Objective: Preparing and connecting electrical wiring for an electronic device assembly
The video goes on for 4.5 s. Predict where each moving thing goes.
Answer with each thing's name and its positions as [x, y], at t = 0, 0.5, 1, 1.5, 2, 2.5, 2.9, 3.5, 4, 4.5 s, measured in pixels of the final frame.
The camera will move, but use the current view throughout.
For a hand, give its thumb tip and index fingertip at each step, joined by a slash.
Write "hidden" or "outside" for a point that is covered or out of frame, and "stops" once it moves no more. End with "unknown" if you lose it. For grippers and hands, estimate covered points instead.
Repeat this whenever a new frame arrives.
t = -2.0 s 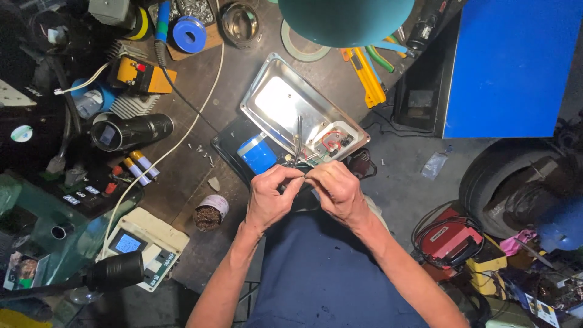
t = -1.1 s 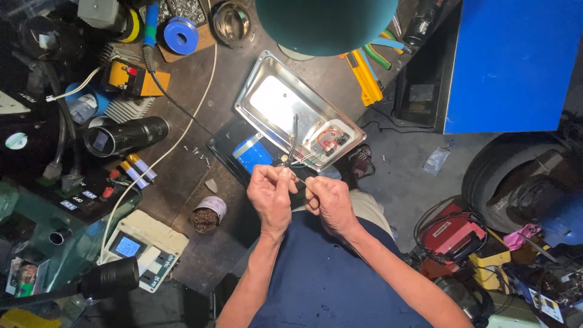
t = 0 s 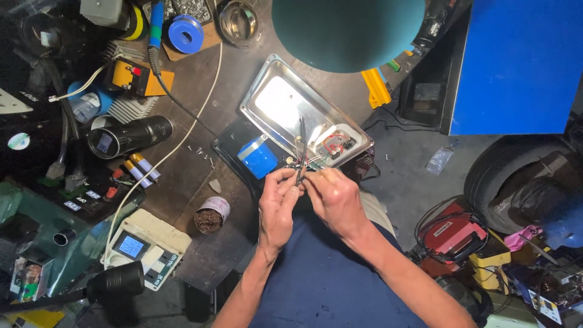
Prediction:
right hand: [307, 181]/[307, 178] [298, 181]/[297, 175] [295, 184]/[297, 179] [298, 186]/[299, 183] [296, 185]/[299, 180] [300, 183]/[300, 181] [299, 184]/[301, 182] [305, 179]/[303, 176] [303, 185]/[302, 184] [299, 182]/[302, 183]

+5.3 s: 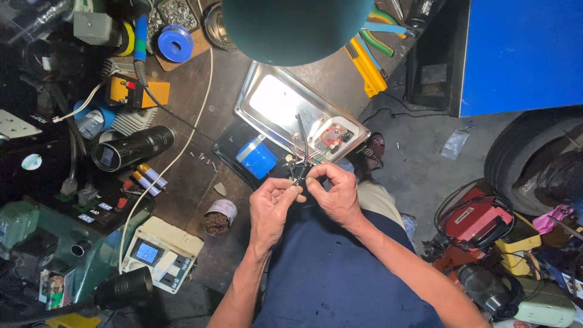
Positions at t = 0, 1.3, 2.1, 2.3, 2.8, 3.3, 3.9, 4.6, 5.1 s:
left hand: [296, 189]/[297, 183] [295, 184]/[294, 184] [301, 177]/[301, 172] [298, 177]/[299, 172] [296, 176]/[302, 177] [297, 180]/[301, 175] [299, 181]/[298, 168] [301, 177]/[304, 174] [300, 179]/[299, 160]
right hand: [307, 178]/[309, 179] [304, 174]/[303, 175] [307, 166]/[306, 167] [308, 164]/[307, 166] [305, 167]/[305, 167] [308, 165]/[307, 166] [313, 163]/[310, 164] [315, 162]/[312, 166] [311, 165]/[307, 168]

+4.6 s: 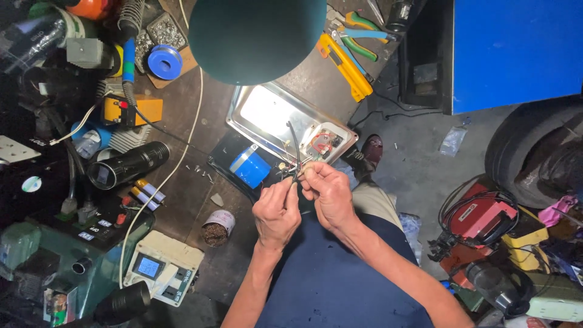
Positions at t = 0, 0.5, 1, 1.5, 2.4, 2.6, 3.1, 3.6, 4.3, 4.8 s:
blue-handled wire cutters: [351, 39] [351, 39] [351, 39] [351, 39] [351, 39] [351, 39] [370, 29] [392, 18] [315, 185] [310, 186]
left hand: [292, 185]/[295, 182] [291, 187]/[289, 169] [286, 183]/[292, 176] [288, 183]/[289, 176] [277, 184]/[274, 169] [284, 191]/[278, 173] [282, 187]/[277, 175] [284, 192]/[276, 174] [284, 184]/[280, 174] [284, 184]/[281, 178]
right hand: [306, 169]/[303, 174] [300, 173]/[297, 176] [290, 176]/[287, 176] [297, 169]/[293, 171] [332, 150]/[325, 146] [395, 113]/[384, 113] [349, 46]/[359, 39] [390, 35]/[362, 49] [311, 200]/[320, 199] [306, 202]/[305, 171]

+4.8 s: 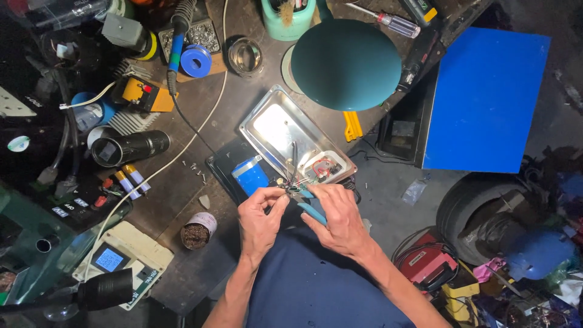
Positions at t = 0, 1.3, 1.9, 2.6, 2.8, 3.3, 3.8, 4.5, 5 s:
blue-handled wire cutters: [307, 202] [307, 200] [355, 187] [388, 92] [369, 84] [355, 85] [339, 85] stops
shiny metal lamp housing: [296, 142] [296, 142] [296, 142] [296, 142] [296, 142] [295, 140] [297, 139] [301, 132] [298, 126]
black cover with blue battery pack: [251, 176] [251, 176] [251, 176] [251, 176] [251, 176] [260, 184] [256, 183] [255, 171] [263, 170]
left hand: [286, 196]/[284, 189] [288, 193]/[293, 189] [291, 225]/[297, 227] [369, 222]/[354, 231] [322, 233]/[320, 250] [270, 223]/[252, 222] [269, 228]/[253, 223] [278, 221]/[268, 213] [281, 218]/[269, 213]
right hand: [303, 216]/[308, 188] [300, 210]/[311, 198] [339, 194]/[356, 168] [377, 100]/[392, 78] [355, 78]/[367, 53] [348, 177]/[341, 165] [344, 171]/[342, 165] [329, 169]/[341, 141] [338, 150]/[347, 125]

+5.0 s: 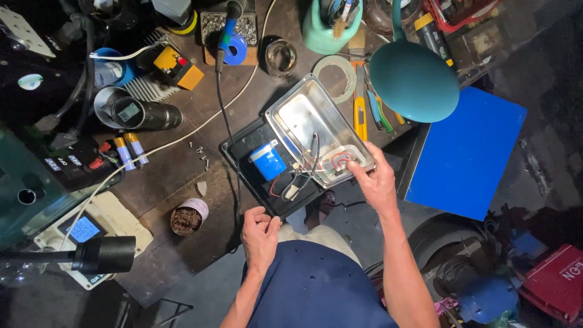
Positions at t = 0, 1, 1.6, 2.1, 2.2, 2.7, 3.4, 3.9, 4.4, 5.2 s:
bundle of electrical wires: [305, 175] [305, 175] [305, 175] [305, 175] [305, 175] [311, 172] [317, 170] stops
shiny metal lamp housing: [319, 132] [317, 138] [323, 144] [324, 137] [322, 136] [326, 132] [324, 135] [324, 133] stops
left hand: [277, 219]/[265, 212] [282, 209]/[262, 209] [281, 209]/[263, 207] [305, 207]/[292, 197] [321, 190]/[311, 174] [326, 148]/[327, 147] [326, 154]/[321, 155] [328, 147]/[326, 151] [322, 145]/[317, 146] [309, 181]/[300, 176]
right hand: [350, 163]/[361, 142] [348, 178]/[354, 160] [353, 183]/[365, 167] [356, 174]/[366, 155] [355, 173]/[364, 154] [354, 177]/[364, 159] [353, 176]/[362, 157] [354, 176]/[362, 157] [351, 176]/[360, 157] [359, 169]/[369, 148]

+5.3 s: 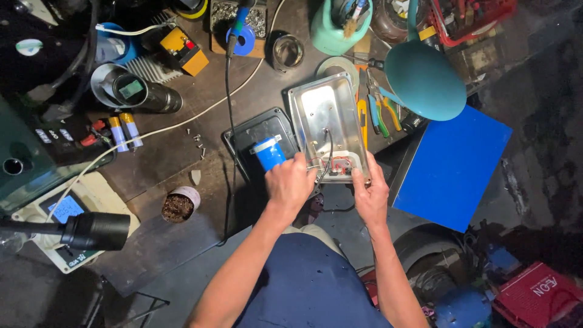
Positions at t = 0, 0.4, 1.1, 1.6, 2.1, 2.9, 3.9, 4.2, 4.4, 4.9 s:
bundle of electrical wires: [321, 170] [319, 173] [316, 181] [318, 182] [316, 173] [313, 177] [320, 170] stops
left hand: [313, 172]/[300, 164] [300, 160]/[301, 160] [293, 197]/[292, 194] [299, 194]/[293, 188] [294, 185]/[294, 185] [296, 160]/[302, 137] [304, 156]/[304, 159] [297, 149]/[290, 152] [300, 155]/[298, 151] [288, 169]/[297, 157]
right hand: [354, 170]/[366, 151] [366, 178]/[387, 163] [307, 172]/[316, 159] [309, 169]/[309, 166] [311, 179]/[310, 176] [294, 158]/[294, 147] [307, 176]/[309, 166] [302, 169]/[304, 159] [302, 174]/[301, 163] [303, 182]/[311, 163]

